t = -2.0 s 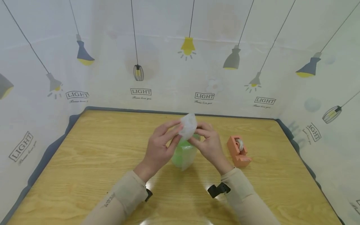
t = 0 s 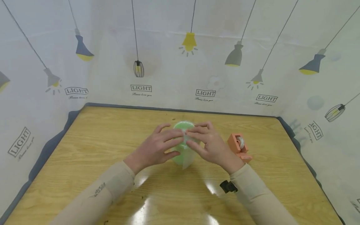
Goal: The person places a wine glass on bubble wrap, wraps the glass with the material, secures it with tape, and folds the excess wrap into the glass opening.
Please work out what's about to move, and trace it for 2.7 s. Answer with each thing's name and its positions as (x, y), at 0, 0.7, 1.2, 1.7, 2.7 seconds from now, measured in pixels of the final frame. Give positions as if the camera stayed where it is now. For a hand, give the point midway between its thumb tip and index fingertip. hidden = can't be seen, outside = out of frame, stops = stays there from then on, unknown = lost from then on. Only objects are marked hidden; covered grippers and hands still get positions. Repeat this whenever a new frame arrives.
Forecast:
left hand: (183, 145) (182, 147) (183, 141) (178, 136) (180, 138)
right hand: (186, 137) (182, 145) (182, 143) (188, 139) (190, 138)

